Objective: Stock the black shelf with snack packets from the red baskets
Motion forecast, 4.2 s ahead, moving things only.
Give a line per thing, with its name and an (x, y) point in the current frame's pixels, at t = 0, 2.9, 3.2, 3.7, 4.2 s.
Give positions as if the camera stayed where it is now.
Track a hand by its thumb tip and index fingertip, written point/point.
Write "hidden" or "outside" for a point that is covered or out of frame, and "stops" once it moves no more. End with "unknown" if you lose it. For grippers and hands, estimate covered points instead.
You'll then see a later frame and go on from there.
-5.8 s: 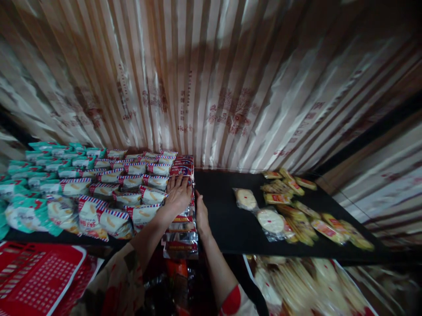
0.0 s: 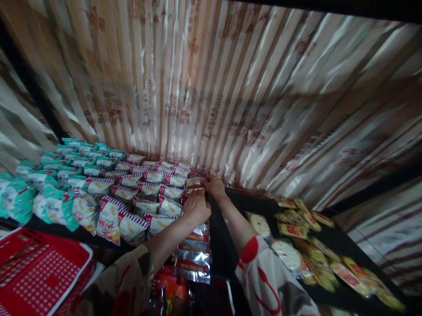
red and silver snack packet: (195, 185) (194, 200) stops
right hand: (202, 179)/(205, 179) outside outside outside outside

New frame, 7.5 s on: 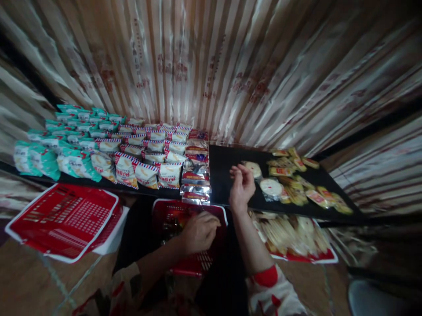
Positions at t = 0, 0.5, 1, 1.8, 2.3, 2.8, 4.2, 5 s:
red and silver snack packet: hidden hidden (187, 242) (217, 211) (224, 208) (209, 155) (197, 141) (197, 141)

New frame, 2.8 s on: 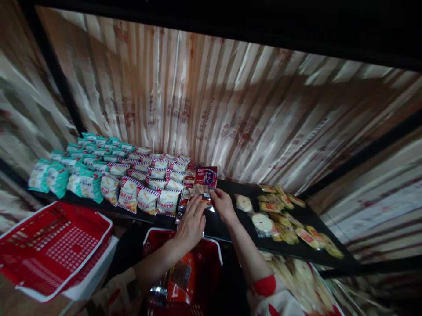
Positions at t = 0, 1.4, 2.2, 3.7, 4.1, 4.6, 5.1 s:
red and silver snack packet: (204, 185) (194, 172) (194, 172) (195, 181) stops
red and silver snack packet: hidden hidden hidden (167, 308) (176, 283) (176, 283) (191, 269)
left hand: (201, 216)/(207, 202) (197, 209)/(199, 198) (197, 208)/(199, 200) (163, 315)/(166, 310) (171, 272)/(172, 273) (177, 261)/(179, 263) (178, 250)/(184, 260)
right hand: (209, 189)/(207, 192) (189, 173)/(189, 170) (189, 172)/(188, 172) (168, 304)/(164, 313) (182, 297)/(180, 270) (198, 285)/(194, 264) (210, 258)/(205, 264)

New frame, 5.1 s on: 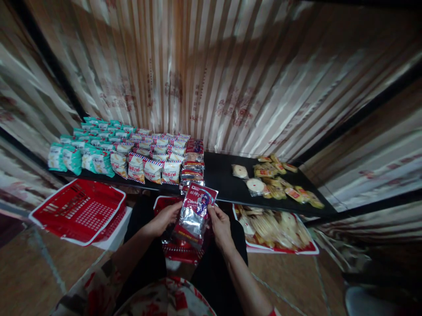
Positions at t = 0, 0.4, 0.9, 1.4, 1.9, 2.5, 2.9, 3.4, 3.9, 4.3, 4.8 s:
red and silver snack packet: (194, 215) (200, 202) (201, 168) (197, 158) (195, 155) (195, 154) (195, 154) (195, 156) (195, 159) (199, 158) (223, 148)
left hand: (183, 202)/(188, 210) (195, 213)/(196, 210) (194, 187)/(195, 173) (192, 177)/(196, 171) (190, 176)/(195, 172) (190, 180)/(194, 173) (191, 177)/(194, 171) (192, 176)/(195, 171) (191, 176)/(194, 173) (195, 172)/(200, 168) (202, 172)/(200, 163)
right hand: (209, 206)/(206, 212) (213, 194)/(210, 201) (212, 157)/(210, 166) (204, 152)/(205, 158) (195, 152)/(195, 151) (189, 157)/(189, 151) (188, 155)/(190, 150) (191, 154)/(193, 150) (196, 153)/(198, 150) (205, 149)/(207, 148) (230, 138)/(232, 141)

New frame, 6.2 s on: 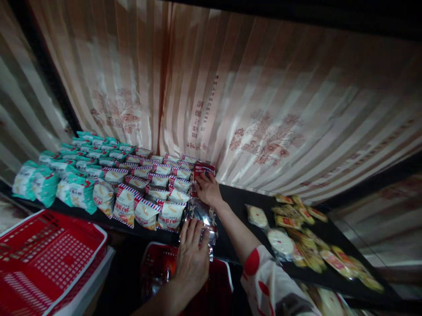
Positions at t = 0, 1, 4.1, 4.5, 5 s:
red and silver snack packet: hidden hidden (167, 295) (165, 308) (187, 300)
left hand: (206, 247)/(211, 230) (205, 246)/(211, 228) (166, 302)/(164, 303) (169, 300)/(163, 305) (186, 276)/(187, 261)
right hand: (196, 184)/(196, 179) (194, 182)/(193, 178) outside/(164, 298) outside/(173, 314) outside

